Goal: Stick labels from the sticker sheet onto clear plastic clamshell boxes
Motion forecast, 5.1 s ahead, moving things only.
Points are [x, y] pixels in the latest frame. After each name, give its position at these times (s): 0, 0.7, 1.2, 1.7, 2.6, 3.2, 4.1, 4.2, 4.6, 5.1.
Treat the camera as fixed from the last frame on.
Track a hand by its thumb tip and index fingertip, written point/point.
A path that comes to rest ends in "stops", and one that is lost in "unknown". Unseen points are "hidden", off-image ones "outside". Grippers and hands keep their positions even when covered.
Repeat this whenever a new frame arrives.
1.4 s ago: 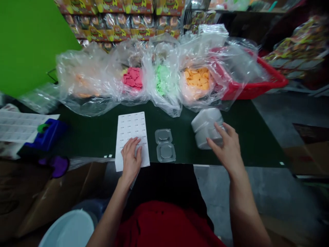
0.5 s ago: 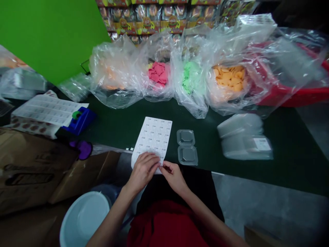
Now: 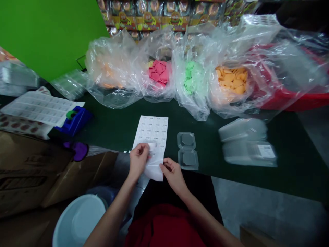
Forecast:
white sticker sheet: [151, 145] [151, 141] [151, 141] [151, 141] [151, 141] [151, 141] [152, 146] [153, 146] [153, 148] [152, 139]
clear clamshell box: [188, 151] [188, 151] [188, 151] [188, 147] [199, 144] [269, 139] [258, 141] stops
small white label: [152, 147] [183, 173] [193, 158] [191, 159] [207, 154] [282, 150] [269, 150] stops
left hand: [148, 146]/[149, 149] [180, 166]/[181, 167] [190, 152]/[190, 145] [189, 154]/[189, 144] [183, 154]/[181, 146] [189, 150]/[181, 142] [150, 161]/[155, 155] [152, 163]/[156, 157] [154, 167]/[157, 166] [150, 155]/[152, 154]
right hand: [159, 165]/[158, 166] [184, 169]/[183, 174] [218, 163]/[213, 159] [197, 161]/[191, 156] [195, 159]/[206, 141] [252, 159]/[270, 140] [156, 174]/[155, 165] [155, 172]/[153, 169] [156, 172]/[152, 171] [168, 166]/[169, 172]

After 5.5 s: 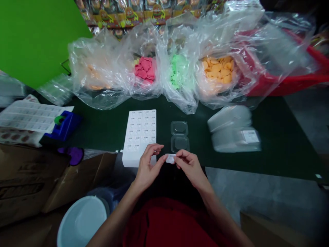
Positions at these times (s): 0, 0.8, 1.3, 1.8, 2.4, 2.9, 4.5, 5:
clear clamshell box: [180, 137] [180, 137] [179, 136] [175, 136] [239, 123] [228, 125] [233, 110] hidden
stack of unlabeled clamshell boxes: hidden hidden hidden hidden hidden hidden [309, 32] [295, 43]
small white label: [171, 158] [178, 144] [177, 143] [175, 143] [244, 129] [234, 130] [235, 117] hidden
left hand: [165, 157]/[165, 150] [179, 139]/[172, 127] [179, 141]/[178, 130] [169, 147]/[174, 141] [170, 146]/[166, 140] [171, 146]/[169, 142] [218, 120]/[213, 110] [235, 78]/[233, 68]
right hand: [172, 158]/[175, 162] [195, 146]/[191, 144] [184, 145]/[181, 142] [174, 148]/[178, 135] [245, 143]/[258, 127] [236, 138]/[244, 125] outside [306, 68]/[306, 47]

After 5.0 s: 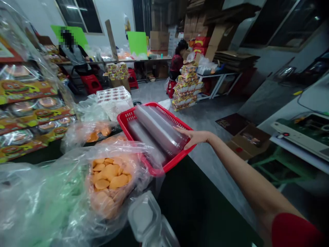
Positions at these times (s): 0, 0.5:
left hand: [137, 181]/[130, 170] [150, 178]/[143, 164]

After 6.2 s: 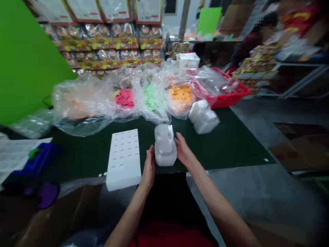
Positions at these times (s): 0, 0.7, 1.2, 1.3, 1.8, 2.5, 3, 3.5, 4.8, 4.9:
white sticker sheet: [124, 158] [129, 163] [128, 167] [129, 167] [129, 165] [129, 157] stops
small white label: hidden hidden hidden hidden hidden [126, 174] [145, 183] [162, 146] [165, 145] [168, 145]
left hand: [145, 151]/[152, 145] [125, 182]/[130, 169] [123, 186]/[127, 184] [124, 185]/[128, 183] [126, 182]/[129, 182] [121, 175]/[124, 173] [141, 177]/[142, 176] [160, 140]/[152, 127] [153, 152]/[159, 143] [154, 154]/[159, 143]

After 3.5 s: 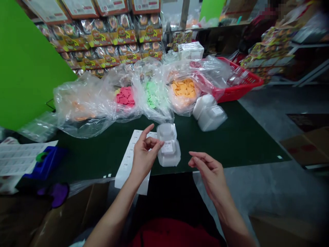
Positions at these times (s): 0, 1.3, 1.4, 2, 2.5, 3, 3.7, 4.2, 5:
white sticker sheet: [132, 159] [132, 159] [132, 159] [139, 160] [137, 162] [131, 159] [127, 159] stops
clear clamshell box: [168, 141] [168, 141] [169, 141] [201, 149] stops
small white label: [167, 147] [170, 145] [173, 145] [204, 155] stops
small white label: hidden hidden hidden hidden hidden hidden [149, 176] [152, 154] [169, 147]
left hand: [164, 141]/[155, 127] [157, 153]/[163, 143] [158, 156]/[164, 144] [135, 159]/[138, 150] [132, 176]/[135, 166] [143, 171]/[145, 174] [144, 184]/[146, 178] [149, 152]/[149, 155] [168, 142]/[162, 130]
right hand: [194, 157]/[190, 154] [163, 155]/[168, 140] [163, 154]/[168, 138] [196, 157]/[202, 147] [146, 184]/[146, 183] [145, 178]/[148, 183] [148, 173]/[150, 179] [172, 169]/[169, 162] [173, 147]/[171, 144]

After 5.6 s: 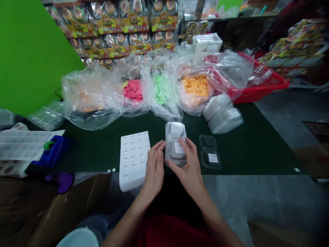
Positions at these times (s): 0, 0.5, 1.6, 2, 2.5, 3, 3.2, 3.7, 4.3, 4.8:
clear clamshell box: [176, 142] [191, 138] [210, 152] stops
small white label: [179, 148] [199, 144] [213, 158] stops
small white label: hidden hidden hidden hidden hidden [141, 169] [130, 157] [153, 181] [178, 149] [180, 149]
left hand: [160, 152]/[167, 144] [161, 153]/[165, 144] [138, 171]/[142, 162] [140, 179]/[143, 178] [140, 174]/[144, 174] [138, 167]/[140, 169] [127, 158]/[129, 160] [148, 185]/[147, 175] [175, 142]/[171, 132] [176, 144]/[170, 130]
right hand: [169, 159]/[179, 139] [188, 154]/[197, 136] [149, 185]/[148, 181] [142, 181]/[140, 181] [143, 177]/[142, 181] [143, 173]/[143, 178] [144, 172]/[145, 165] [153, 181]/[158, 185] [204, 166]/[199, 161] [188, 155]/[182, 150]

